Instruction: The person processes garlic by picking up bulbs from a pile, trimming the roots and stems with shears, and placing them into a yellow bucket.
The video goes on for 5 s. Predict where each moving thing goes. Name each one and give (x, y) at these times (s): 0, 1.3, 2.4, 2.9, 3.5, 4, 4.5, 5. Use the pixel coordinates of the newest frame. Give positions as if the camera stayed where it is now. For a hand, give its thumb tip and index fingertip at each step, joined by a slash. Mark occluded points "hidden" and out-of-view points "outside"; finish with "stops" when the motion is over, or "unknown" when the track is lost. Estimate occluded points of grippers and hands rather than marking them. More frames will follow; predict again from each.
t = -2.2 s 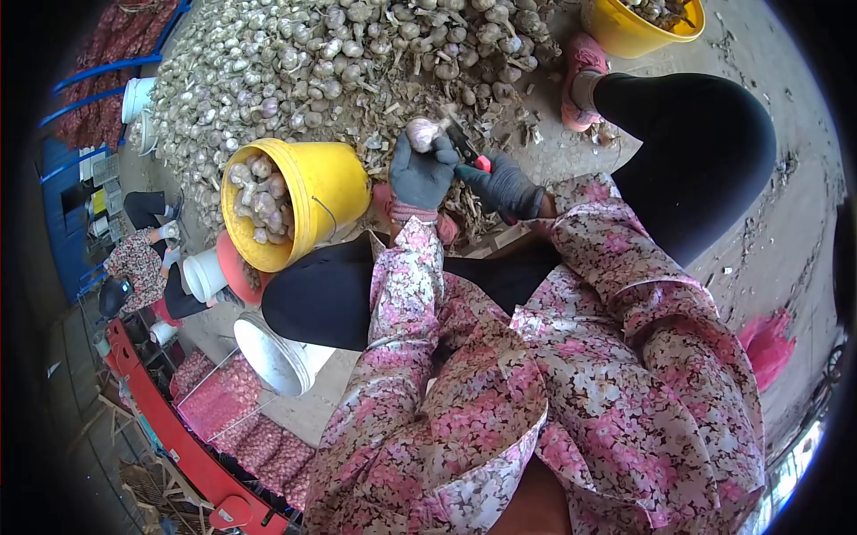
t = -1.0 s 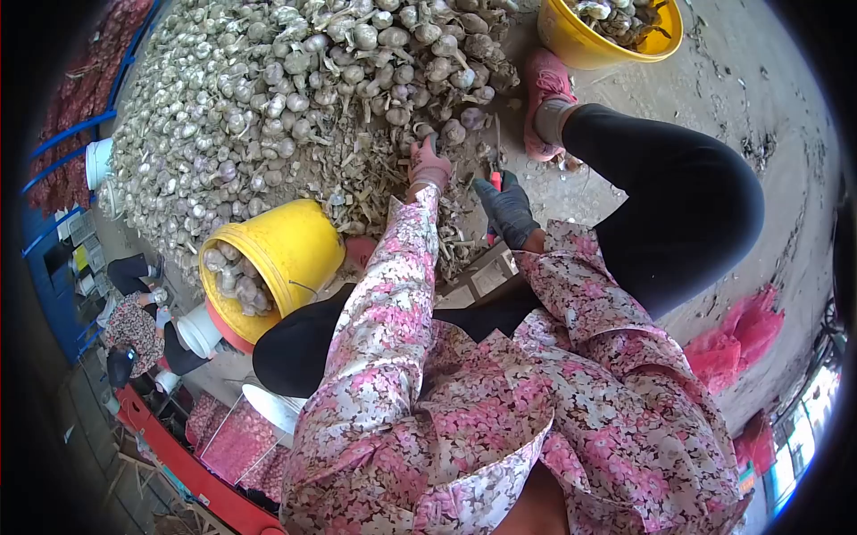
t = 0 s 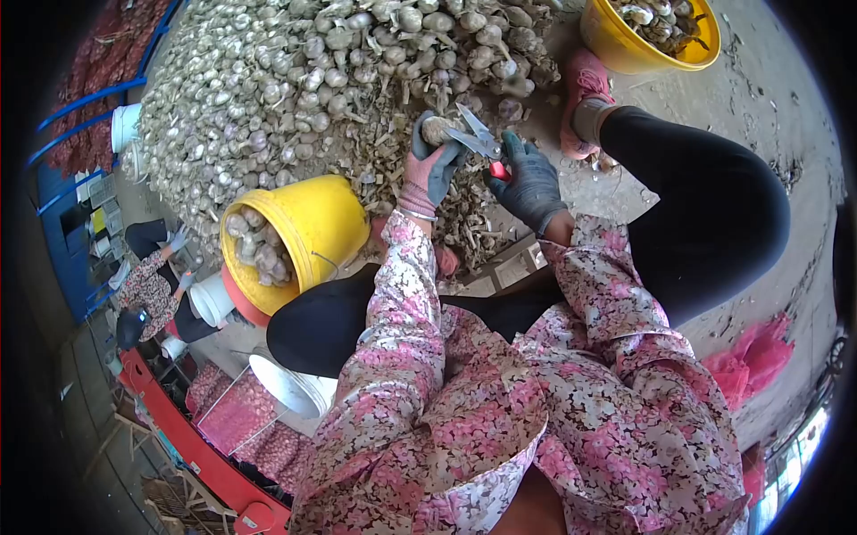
red-handled shears: (487, 152) (474, 203) (540, 154) (473, 179) (471, 198) (492, 167) (498, 155) (452, 169)
garlic bulb: (435, 130) (424, 185) hidden hidden hidden hidden hidden hidden
garlic bulb: (509, 110) (509, 110) (497, 104) (416, 160) (414, 201) hidden hidden hidden
large garlic bulb: hidden hidden hidden hidden hidden hidden (418, 66) (416, 151)
left hand: (453, 145)/(434, 116) (410, 193)/(421, 180) (501, 111)/(489, 102) (418, 168)/(413, 137) (420, 204)/(410, 176) (376, 118)/(371, 108) (439, 76)/(404, 53) (423, 174)/(399, 146)
right hand: (492, 172)/(507, 139) (455, 222)/(465, 209) (516, 150)/(521, 153) (477, 202)/(486, 166) (471, 207)/(478, 202) (469, 168)/(467, 177) (472, 160)/(471, 168) (464, 190)/(471, 153)

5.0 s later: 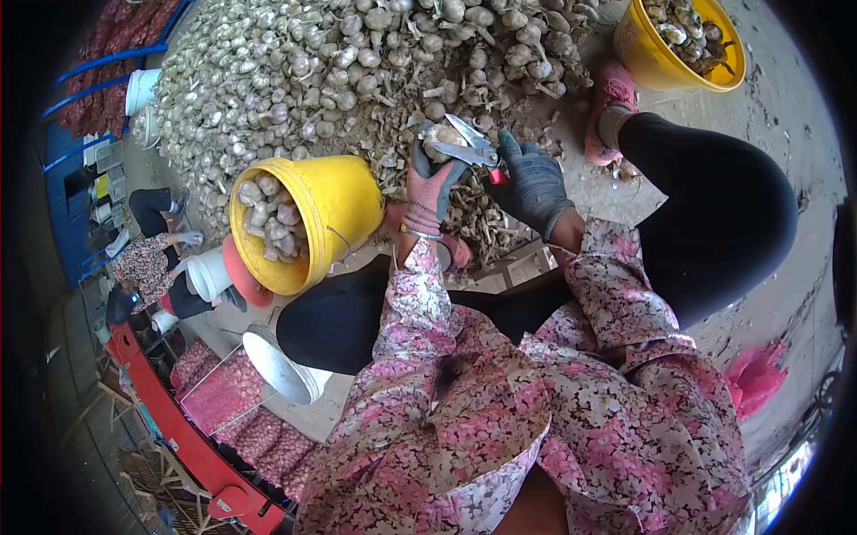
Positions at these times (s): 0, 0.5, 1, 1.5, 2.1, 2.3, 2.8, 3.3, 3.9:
red-handled shears: (486, 158) (496, 197) (495, 181) (509, 161) (493, 149) (488, 176) (496, 191) (497, 191) (518, 183)
large garlic bulb: (443, 140) (454, 175) (420, 172) (254, 188) stops
white garlic bulb: hidden hidden (411, 127) (429, 91) (442, 126) (445, 154) (453, 178) (435, 159) (280, 248)
left hand: (453, 160)/(432, 130) (470, 198)/(448, 170) (418, 193)/(414, 169) (442, 99)/(430, 82) (453, 141)/(440, 116) (466, 173)/(439, 140) (477, 191)/(459, 174) (423, 168)/(427, 150) (367, 148)/(377, 139)
right hand: (496, 180)/(506, 144) (506, 212)/(510, 194) (490, 195)/(496, 200) (487, 163)/(488, 167) (497, 168)/(510, 134) (498, 195)/(508, 159) (508, 205)/(511, 193) (479, 205)/(487, 200) (495, 183)/(492, 199)

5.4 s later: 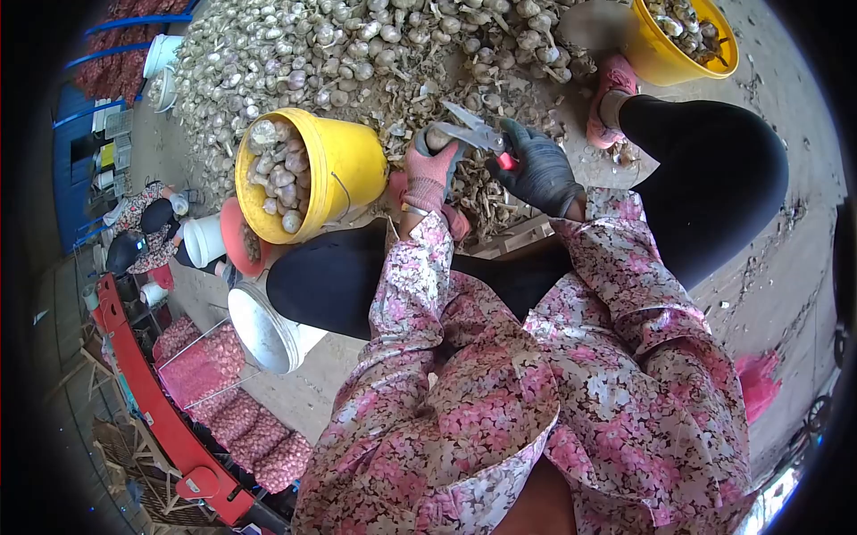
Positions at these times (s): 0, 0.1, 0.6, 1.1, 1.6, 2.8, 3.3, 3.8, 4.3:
red-handled shears: (493, 146) (489, 153) (505, 163) (522, 139) (522, 118) (497, 148) (534, 146) (529, 130) (523, 124)
garlic bulb: (438, 136) (444, 136) (463, 147) (293, 219) stops
garlic bulb: hidden hidden hidden hidden (467, 76) (437, 110) (337, 136) hidden hidden
small garlic bulb: hidden hidden hidden hidden hidden hidden hidden (486, 55) (495, 87)
left hand: (456, 138)/(442, 122) (462, 146)/(447, 129) (478, 150)/(467, 132) (449, 82)/(436, 75) (480, 85)/(465, 69) (433, 114)/(439, 104) (328, 151)/(340, 119) (490, 64)/(477, 42) (506, 97)/(490, 80)
right hand: (493, 162)/(506, 130) (497, 174)/(505, 136) (505, 167)/(513, 165) (504, 135)/(502, 148) (514, 131)/(534, 117) (477, 158)/(491, 163) (513, 140)/(511, 158) (509, 123)/(505, 137) (512, 129)/(527, 133)

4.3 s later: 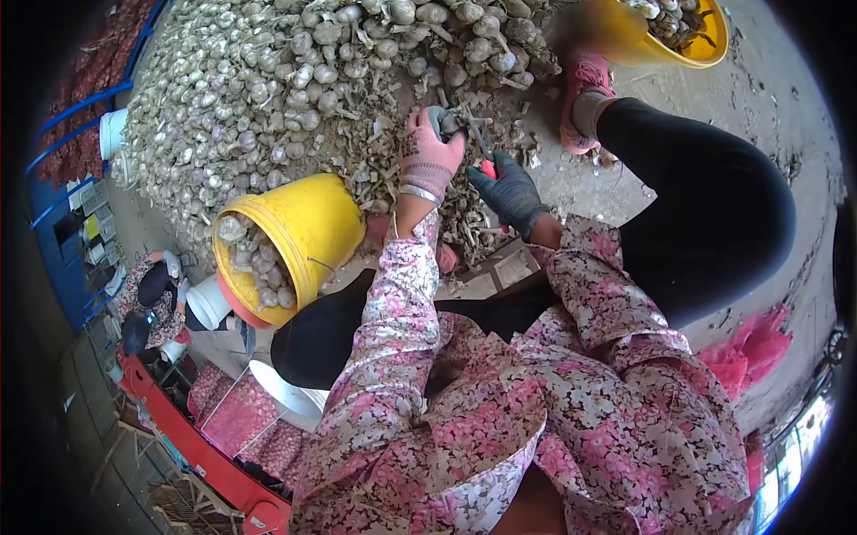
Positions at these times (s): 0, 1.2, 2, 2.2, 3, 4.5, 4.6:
red-handled shears: (485, 160) (451, 196) (474, 193) (486, 189) (504, 168) (513, 167) (513, 163)
small garlic bulb: (447, 124) (405, 181) (415, 197) (295, 258) hidden hidden hidden
left hand: (461, 134)/(440, 116) (395, 177)/(407, 165) (401, 202)/(412, 189) (290, 259)/(290, 242) (451, 130)/(430, 118) (484, 3)/(451, 9) (480, 13)/(451, 24)
right hand: (473, 172)/(492, 166) (466, 210)/(468, 171) (469, 201)/(477, 198) (466, 196)/(467, 204) (480, 166)/(478, 167) (486, 161)/(478, 162) (489, 157)/(481, 159)

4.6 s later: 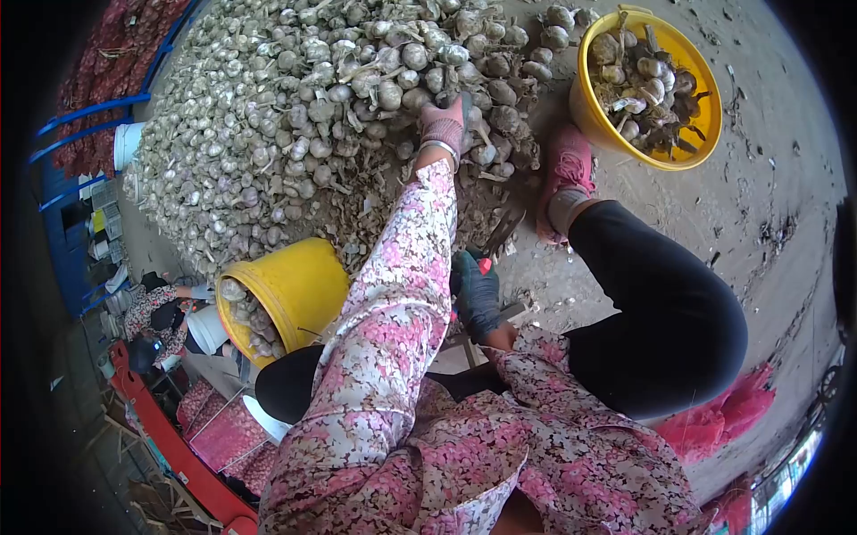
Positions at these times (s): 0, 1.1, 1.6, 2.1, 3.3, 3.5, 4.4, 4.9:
red-handled shears: (486, 259) (430, 300) (421, 298) (451, 289) (475, 244) (462, 263) (470, 283) (480, 225)
pinkish garlic bulb: hidden (395, 258) (395, 264) (433, 258) hidden hidden (422, 244) (432, 212)
garlic bulb: hidden hidden hidden hidden (444, 175) (421, 228) (426, 277) hidden
left hand: (468, 98)/(441, 107) (371, 278)/(386, 275) (409, 284)/(381, 263) (407, 300)/(402, 290) (447, 182)/(449, 183) (426, 234)/(430, 232) (429, 290)/(421, 270) (444, 221)/(424, 211)
right hand: (463, 254)/(457, 253) (415, 311)/(420, 307) (427, 317)/(437, 279) (452, 295)/(457, 290) (455, 250)/(470, 249) (444, 272)/(450, 276) (469, 288)/(478, 285) (471, 241)/(495, 220)

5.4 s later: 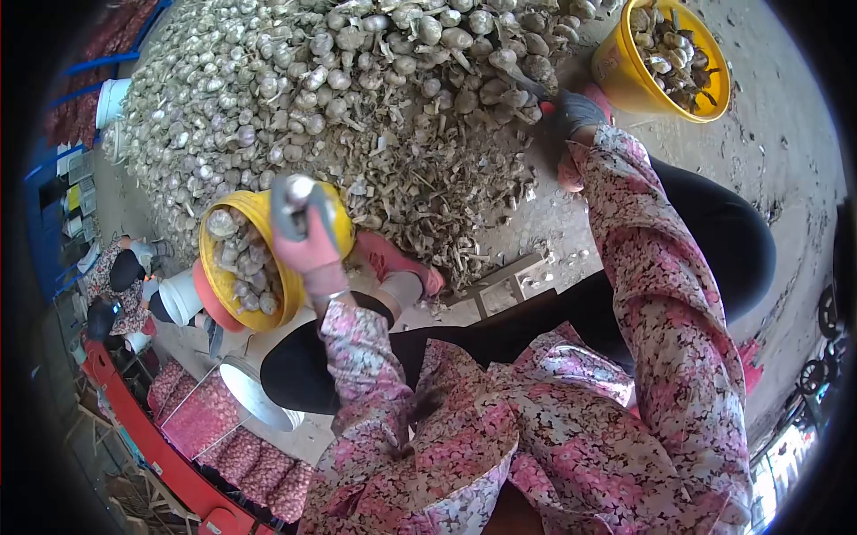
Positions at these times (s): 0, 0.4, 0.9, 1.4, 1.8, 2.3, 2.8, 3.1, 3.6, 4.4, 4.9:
red-handled shears: (544, 103) (519, 122) (496, 113) (497, 221) (483, 234) (471, 226) (490, 232) (505, 195) (546, 171) (552, 181) (536, 176)
garlic bulb: hidden hidden hidden (440, 184) (429, 208) (427, 209) (432, 234) (259, 296) hidden hidden hidden
left hand: (314, 195)/(285, 180) (276, 262)/(235, 264) (400, 182)/(405, 175) (416, 174)/(448, 180) (409, 201)/(434, 198) (449, 222)/(422, 195) (445, 251)/(428, 216) (270, 297)/(274, 261) (505, 115)/(483, 94) (456, 138)/(444, 126) (466, 128)/(453, 111)
right hand: (548, 114)/(560, 109) (497, 125)/(502, 138) (477, 118)/(482, 140) (487, 244)/(503, 221) (479, 248)/(491, 236) (484, 251)/(491, 205) (497, 248)/(507, 239) (487, 213)/(495, 216) (525, 169)/(526, 176) (531, 174)/(528, 180) (513, 175)/(513, 179)

